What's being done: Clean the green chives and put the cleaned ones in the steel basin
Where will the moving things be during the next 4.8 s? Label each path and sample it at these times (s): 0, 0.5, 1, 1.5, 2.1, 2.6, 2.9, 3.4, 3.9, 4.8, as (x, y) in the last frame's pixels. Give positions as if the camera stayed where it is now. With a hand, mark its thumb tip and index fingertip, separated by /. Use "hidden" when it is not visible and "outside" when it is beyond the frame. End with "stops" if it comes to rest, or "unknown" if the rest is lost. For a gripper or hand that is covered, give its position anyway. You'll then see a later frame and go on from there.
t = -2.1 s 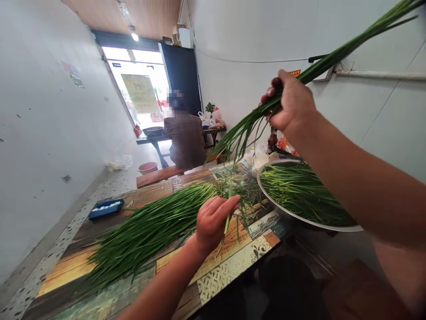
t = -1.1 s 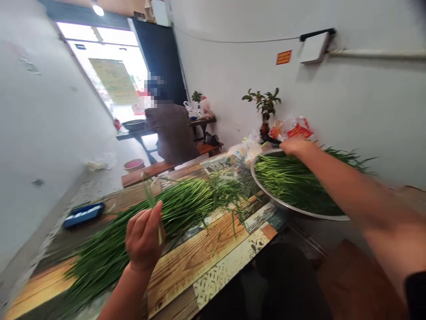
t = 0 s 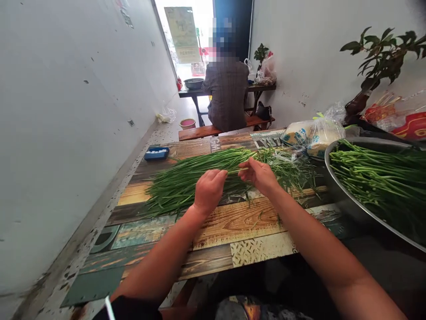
small bunch of green chive stalks: (223, 174) (227, 177) (228, 176) (234, 185) (230, 180) stops
left hand: (226, 177)/(228, 173) (230, 180)/(230, 179) (229, 180)/(230, 176) (238, 187)/(236, 188) (233, 183)/(232, 182) (233, 183)/(232, 185) (233, 182)/(232, 184) (233, 183)/(232, 186) (231, 182)/(231, 180) (232, 183)/(232, 184)
right hand: (247, 159)/(239, 168) (248, 160)/(252, 172) (232, 176)/(233, 181) (243, 183)/(247, 187) (240, 179)/(240, 178) (249, 163)/(250, 170) (239, 174)/(240, 178) (254, 156)/(255, 167) (240, 172)/(240, 177) (240, 175)/(242, 177)

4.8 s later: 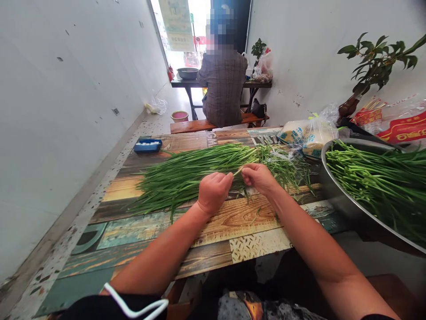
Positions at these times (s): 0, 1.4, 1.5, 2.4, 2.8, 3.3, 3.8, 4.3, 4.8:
right hand: (240, 171)/(243, 173) (238, 176)/(237, 176) (236, 177)/(235, 176) (278, 146)/(276, 146) (251, 164)/(251, 158) (238, 172)/(232, 175) (255, 155)/(252, 162) (264, 153)/(267, 152) (241, 171)/(237, 167)

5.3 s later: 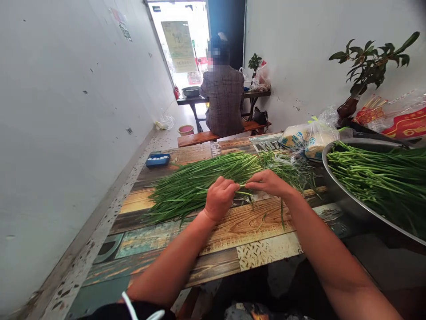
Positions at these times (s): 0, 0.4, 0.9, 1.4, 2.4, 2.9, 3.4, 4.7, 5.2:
small bunch of green chive stalks: (237, 188) (237, 187) (235, 186) (234, 186) (235, 185) (232, 183) stops
left hand: (238, 188)/(239, 188) (237, 187)/(238, 188) (235, 185)/(236, 187) (234, 185)/(234, 188) (235, 185)/(235, 187) (231, 184)/(233, 187) (231, 183)/(231, 183) stops
right hand: (246, 186)/(247, 190) (248, 183)/(249, 185) (246, 175)/(250, 179) (264, 160)/(267, 174) (246, 170)/(245, 175) (245, 174)/(246, 177) (265, 156)/(267, 167) (244, 175)/(243, 172) (240, 182)/(241, 183)

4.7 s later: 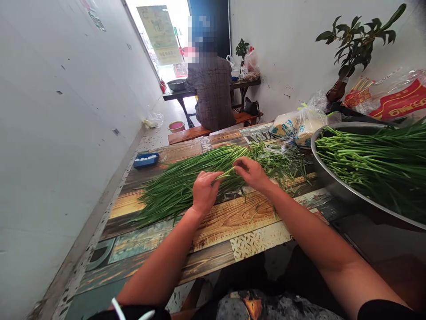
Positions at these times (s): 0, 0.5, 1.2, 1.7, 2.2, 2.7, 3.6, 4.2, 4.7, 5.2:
right hand: (234, 168)/(233, 166) (229, 176)/(231, 177) (239, 170)/(234, 163) (243, 157)/(242, 162) (234, 170)/(241, 177) (245, 171)/(245, 173) (233, 171)/(233, 170) (237, 169)/(236, 169) (232, 167)/(235, 175) (245, 156)/(251, 166)

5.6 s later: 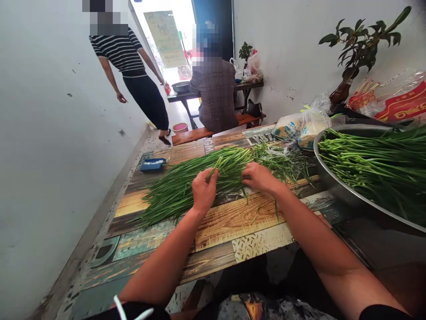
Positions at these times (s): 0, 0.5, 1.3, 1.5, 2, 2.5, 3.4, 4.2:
small bunch of green chive stalks: (211, 173) (211, 175) (223, 181) (224, 181) (224, 182) (226, 183) (218, 177) (218, 180)
left hand: (217, 171)/(219, 174) (213, 174)/(214, 171) (225, 181)/(227, 182) (225, 182)/(227, 182) (223, 183)/(227, 181) (225, 184)/(229, 184) (217, 178)/(221, 174) (215, 183)/(222, 169)
right hand: (244, 179)/(243, 181) (241, 174)/(241, 176) (248, 161)/(253, 169) (254, 154)/(262, 165) (241, 175)/(233, 169) (235, 181)/(241, 186) (246, 172)/(248, 175) (268, 142)/(271, 143)

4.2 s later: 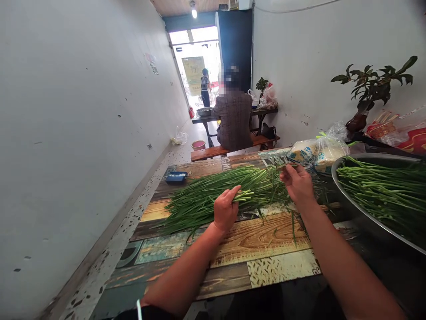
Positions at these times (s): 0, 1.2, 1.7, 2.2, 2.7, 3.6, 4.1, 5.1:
left hand: (234, 199)/(241, 187) (247, 199)/(247, 201) (243, 198)/(245, 196) (245, 199)/(247, 197) (242, 201)/(245, 198) (245, 196)/(241, 204) (245, 196)/(239, 205) (245, 198)/(243, 202)
right hand: (286, 166)/(288, 167) (253, 190)/(252, 192) (252, 190)/(253, 194) (252, 189)/(252, 193) (249, 192)/(249, 193) (249, 194)/(250, 197) (271, 173)/(272, 183) (262, 179)/(269, 188)

